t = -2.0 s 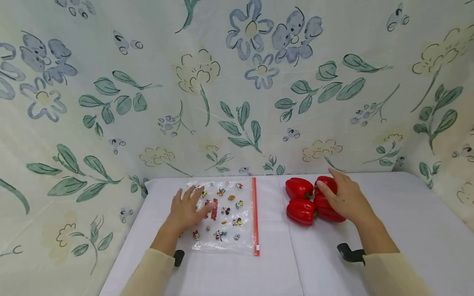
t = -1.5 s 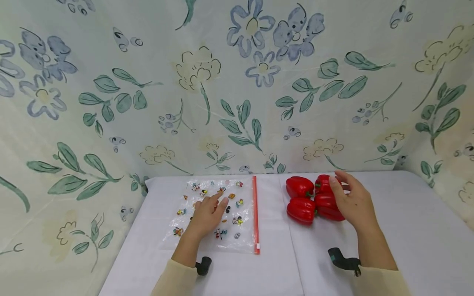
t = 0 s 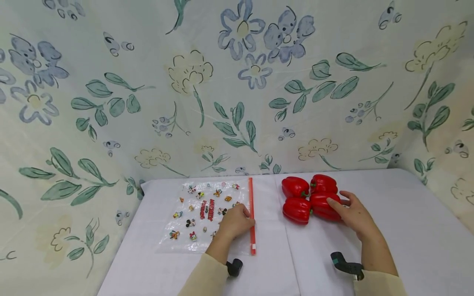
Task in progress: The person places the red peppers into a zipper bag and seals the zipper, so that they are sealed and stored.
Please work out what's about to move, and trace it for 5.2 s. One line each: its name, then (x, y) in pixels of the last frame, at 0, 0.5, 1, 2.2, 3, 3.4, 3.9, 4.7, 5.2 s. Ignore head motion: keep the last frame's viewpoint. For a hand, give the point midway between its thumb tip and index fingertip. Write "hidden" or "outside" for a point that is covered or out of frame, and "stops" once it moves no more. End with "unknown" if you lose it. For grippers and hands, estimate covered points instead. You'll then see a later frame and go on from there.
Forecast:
clear zipper bag with cartoon print: (210, 215) (209, 215) (208, 211) (205, 208) stops
red bell pepper: (326, 206) (326, 206) (326, 207) (315, 188) (274, 183) (260, 183) (248, 185) (239, 185) (238, 186)
left hand: (255, 221) (249, 216) (245, 205) (235, 195) (235, 196) (235, 194) (231, 190) (228, 189) (228, 187)
right hand: (341, 195) (341, 196) (342, 195) (330, 182) (286, 177) (270, 177) (259, 180) (251, 181) (248, 184)

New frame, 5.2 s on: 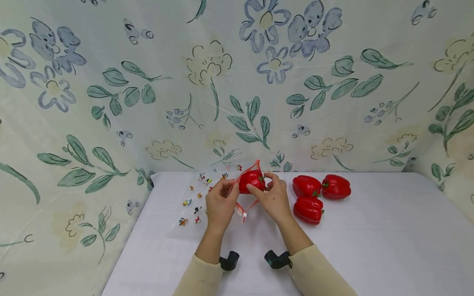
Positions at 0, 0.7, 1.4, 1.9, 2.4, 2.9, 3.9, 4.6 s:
red bell pepper: (251, 183) (247, 198) (246, 199) (247, 198) (247, 199) (247, 200) (248, 201) (240, 200)
red bell pepper: (308, 210) (308, 210) (308, 210) (307, 210) (307, 209) (300, 202) (283, 199) (260, 202)
right hand: (261, 181) (267, 182) (326, 182) (322, 201) (320, 200) (312, 193) (296, 189) (272, 194)

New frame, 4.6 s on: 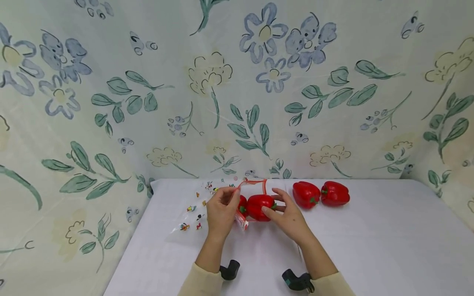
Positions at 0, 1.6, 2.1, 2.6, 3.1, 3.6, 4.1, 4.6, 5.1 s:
red bell pepper: (240, 206) (211, 204) stops
red bell pepper: (260, 207) (243, 206) stops
red bell pepper: (306, 194) (306, 194) (306, 194) (305, 194) (309, 198) (309, 199) (298, 195) (278, 205) (266, 207)
right hand: (271, 200) (271, 193) (326, 193) (322, 199) (328, 199) (324, 196) (317, 189) (292, 197) (278, 202)

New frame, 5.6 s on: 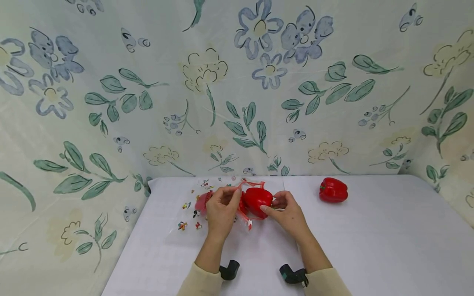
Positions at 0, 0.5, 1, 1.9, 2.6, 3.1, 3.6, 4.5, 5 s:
red bell pepper: (206, 203) (199, 206) (196, 210) stops
red bell pepper: (258, 201) (250, 197) (245, 195) (247, 201) stops
red bell pepper: (333, 190) (333, 190) (333, 190) (333, 190) (333, 190) (326, 190) (318, 186) (301, 191) (288, 199)
right hand: (272, 202) (263, 200) (259, 200) (315, 191) (341, 189) (343, 188) (335, 183) (308, 184) (296, 189)

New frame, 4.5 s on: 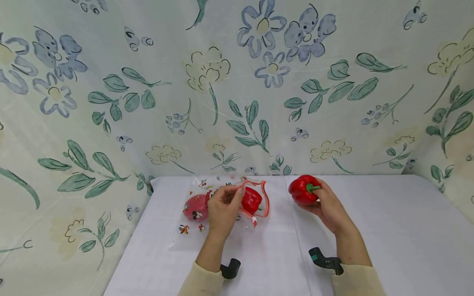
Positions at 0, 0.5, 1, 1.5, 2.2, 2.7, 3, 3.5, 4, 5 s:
red bell pepper: (250, 200) (251, 199) (250, 200) (250, 200) (245, 193) (240, 190) (240, 189) (249, 192) (250, 195) (251, 198)
red bell pepper: (304, 190) (291, 198) (285, 197) (277, 202) (268, 202) (259, 206) (252, 209) (240, 208) (238, 208) (232, 216)
left hand: (245, 188) (246, 189) (246, 189) (246, 189) (247, 189) (248, 191) (248, 190) (252, 192) (252, 193) (265, 196)
right hand: (311, 183) (299, 188) (290, 189) (280, 196) (275, 198) (265, 202) (260, 207) (249, 213) (256, 210) (266, 229)

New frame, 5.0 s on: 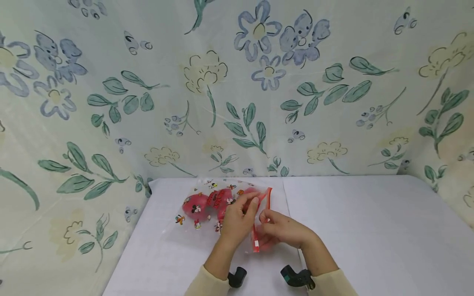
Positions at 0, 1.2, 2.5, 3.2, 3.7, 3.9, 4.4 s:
clear zipper bag with cartoon print: (220, 211) (226, 210) (225, 210) (227, 212) (233, 214) stops
red bell pepper: (196, 206) (200, 212) (200, 211) (201, 212) (206, 214) (207, 214) (209, 211)
red bell pepper: (221, 200) (224, 196) (223, 196) (224, 197) (229, 199) (230, 199) (232, 197)
red bell pepper: (249, 198) (250, 190) (250, 191) (251, 192) (254, 191) (255, 191) (257, 193)
red bell pepper: (230, 216) (236, 208) (237, 208) (235, 213) (238, 216) (239, 216) (242, 213)
left hand: (262, 197) (279, 229) (271, 225) (273, 231) (280, 243) (281, 244) (280, 249)
right hand: (263, 230) (274, 210) (277, 216) (275, 223) (283, 210) (282, 204) (282, 186)

